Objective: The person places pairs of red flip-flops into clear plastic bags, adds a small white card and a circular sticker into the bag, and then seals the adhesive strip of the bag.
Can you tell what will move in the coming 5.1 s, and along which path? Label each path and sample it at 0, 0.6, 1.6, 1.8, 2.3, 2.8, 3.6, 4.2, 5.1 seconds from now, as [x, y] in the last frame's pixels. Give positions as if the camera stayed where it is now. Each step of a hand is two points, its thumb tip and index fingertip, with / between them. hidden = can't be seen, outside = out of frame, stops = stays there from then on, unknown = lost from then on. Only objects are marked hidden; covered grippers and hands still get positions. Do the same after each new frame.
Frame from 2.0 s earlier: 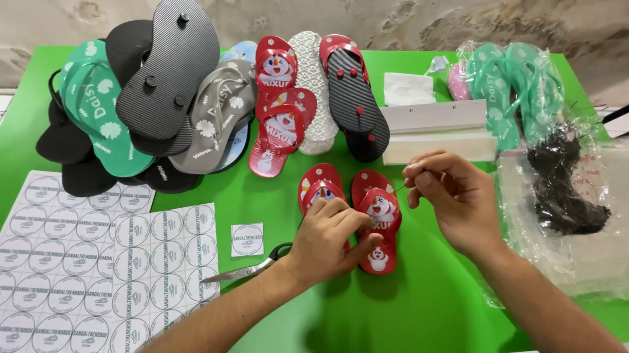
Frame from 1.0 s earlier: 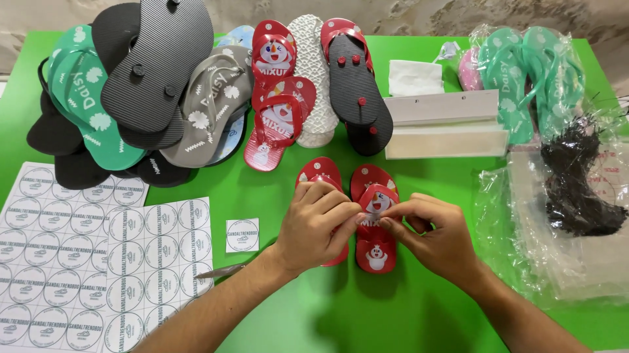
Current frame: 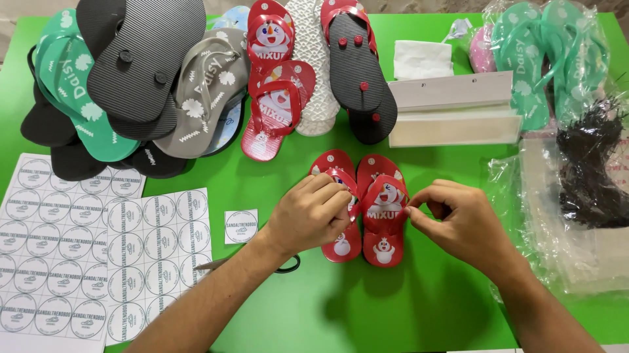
left hand: [336, 202]/[344, 203] [341, 197]/[334, 200] [352, 206]/[350, 205] [362, 214]/[365, 210] [366, 212]/[367, 211] [369, 207]/[370, 205] stops
right hand: [407, 210]/[413, 211] [403, 210]/[406, 213] [391, 218]/[386, 210] [383, 217]/[378, 210] [384, 211]/[374, 205] [382, 212]/[382, 205] stops

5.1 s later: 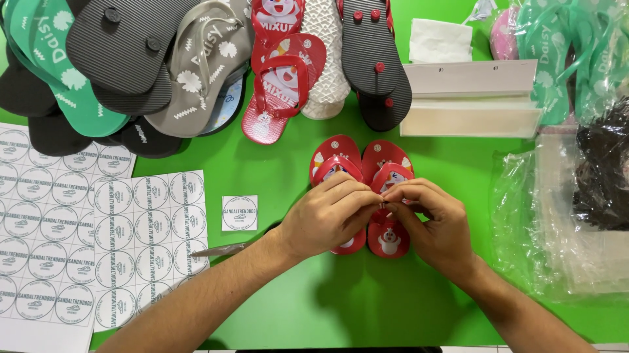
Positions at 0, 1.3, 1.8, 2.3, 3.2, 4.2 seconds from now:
left hand: [381, 199]/[380, 199] [373, 197]/[375, 200] [372, 196]/[374, 199] [371, 196]/[375, 200] [355, 193]/[354, 196] [356, 197]/[355, 197]
right hand: [388, 200]/[389, 199] [382, 201]/[383, 203] [382, 202]/[383, 200] [381, 201]/[383, 201] [488, 132]/[485, 113] [458, 88]/[477, 65]

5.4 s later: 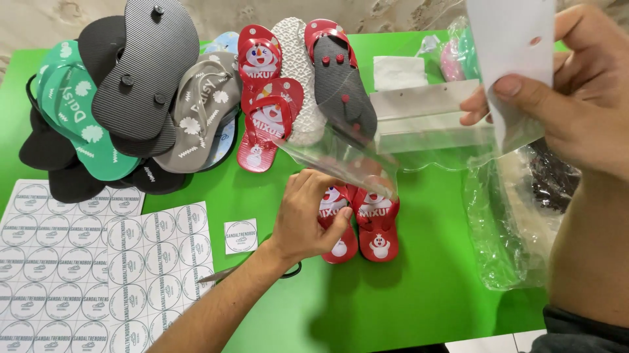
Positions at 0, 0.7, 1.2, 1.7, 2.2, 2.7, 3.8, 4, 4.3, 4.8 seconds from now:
clear plastic bag with white header: [423, 123] [376, 138] [369, 143] [363, 139] [374, 122] [384, 122] [340, 123] [330, 133] [334, 137] [330, 140]
left hand: [345, 210]/[343, 187] [310, 171]/[321, 155] [321, 173]/[307, 151] [317, 170]/[318, 161] [317, 170]/[316, 169] [323, 179]/[318, 180] [309, 187]/[300, 194] [304, 182]/[294, 192] [328, 188]/[318, 197] [314, 181]/[319, 173]
right hand: [499, 78]/[519, 43] [412, 116]/[420, 82] [416, 124]/[404, 94] [416, 105]/[422, 77] [420, 108]/[451, 65] [442, 91]/[442, 59] [403, 104]/[392, 78] [384, 125]/[377, 83] [347, 231]/[338, 155] [356, 164]/[360, 144]

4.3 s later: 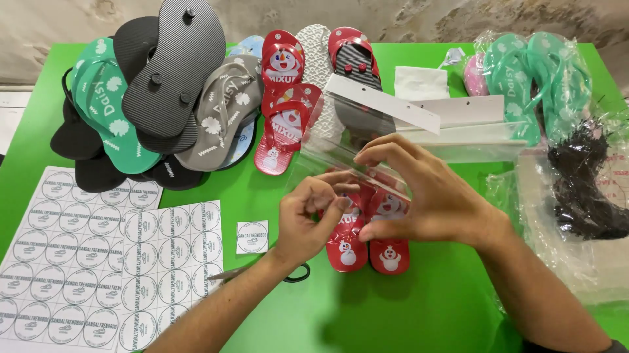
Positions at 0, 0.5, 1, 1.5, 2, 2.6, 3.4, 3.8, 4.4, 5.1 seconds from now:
clear plastic bag with white header: [356, 147] [351, 149] [341, 136] [341, 150] [352, 144] [371, 159] [365, 126] [342, 151] [329, 156] [352, 141]
left hand: [345, 197]/[334, 205] [331, 188]/[336, 181] [274, 156]/[281, 158] [311, 166]/[294, 159] [293, 149]/[295, 144] [282, 141]/[285, 136] [275, 146]/[261, 129] [355, 206]/[348, 179] [364, 210]/[347, 166] [383, 207]/[350, 137]
right hand: [361, 241]/[358, 165] [374, 175]/[379, 154] [398, 143]/[420, 105] [394, 141]/[407, 113] [420, 126]/[426, 121] [444, 142]/[446, 117] [431, 143]/[437, 103] [401, 161]/[382, 121] [365, 177]/[360, 153] [365, 180]/[366, 151]

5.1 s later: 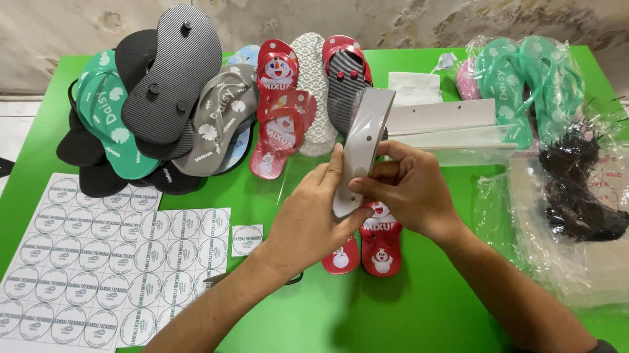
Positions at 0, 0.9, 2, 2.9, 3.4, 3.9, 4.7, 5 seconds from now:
clear plastic bag with white header: [339, 147] [345, 140] [357, 123] [334, 108] [347, 138] [351, 144] [371, 163] [355, 135]
left hand: [370, 211]/[338, 143] [345, 198]/[337, 139] [341, 187]/[323, 203] [360, 182]/[355, 165] [346, 178]/[362, 157] [362, 198]/[380, 176] [401, 236]/[408, 217] [367, 200]/[383, 186]
right hand: [352, 185]/[354, 157] [355, 189]/[357, 161] [351, 186]/[357, 143] [392, 150]/[404, 112] [365, 166]/[385, 140] [367, 186]/[343, 154] [341, 181]/[350, 131] [359, 195]/[343, 161]

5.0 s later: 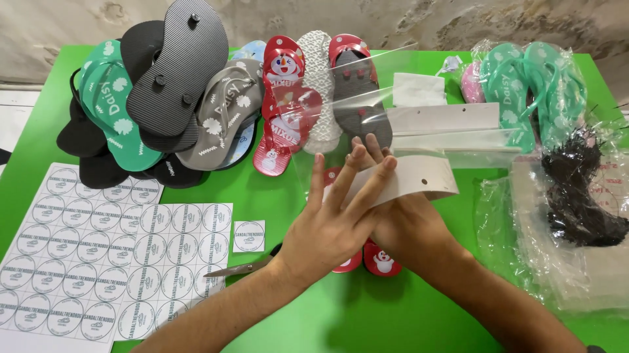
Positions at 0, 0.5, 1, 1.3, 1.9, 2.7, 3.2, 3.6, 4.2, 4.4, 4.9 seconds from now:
red Mixue flip-flop: [341, 221] [341, 221] [338, 230] [338, 230] [363, 242] [396, 253] [390, 227] [382, 229] [378, 228] [370, 223] [376, 223]
red Mixue flip-flop: [381, 253] [381, 253] [380, 223] [379, 221] [398, 206] [420, 201] [429, 191] [420, 191] [416, 192] [415, 191] [416, 183]
clear plastic bag with white header: [364, 132] [337, 116] [337, 123] [335, 124] [330, 120] [336, 128] [335, 142] [336, 147] [341, 153] [338, 152] [340, 137]
left hand: [375, 198]/[390, 184] [358, 181]/[376, 158] [355, 179]/[384, 161] [364, 181]/[376, 156] [342, 172]/[362, 151] [367, 183]/[365, 161] [346, 192]/[376, 171] [352, 219]/[384, 180] [348, 226]/[385, 187] [354, 229]/[394, 194] [363, 209]/[394, 195]
right hand: [365, 193]/[351, 158] [369, 224]/[369, 227] [354, 225]/[377, 225] [357, 218]/[372, 218] [382, 230]/[394, 232] [426, 234]/[427, 233] [415, 213]/[424, 216] [400, 210]/[413, 220] [396, 206]/[412, 222] [394, 203]/[410, 223] [401, 203]/[417, 220]

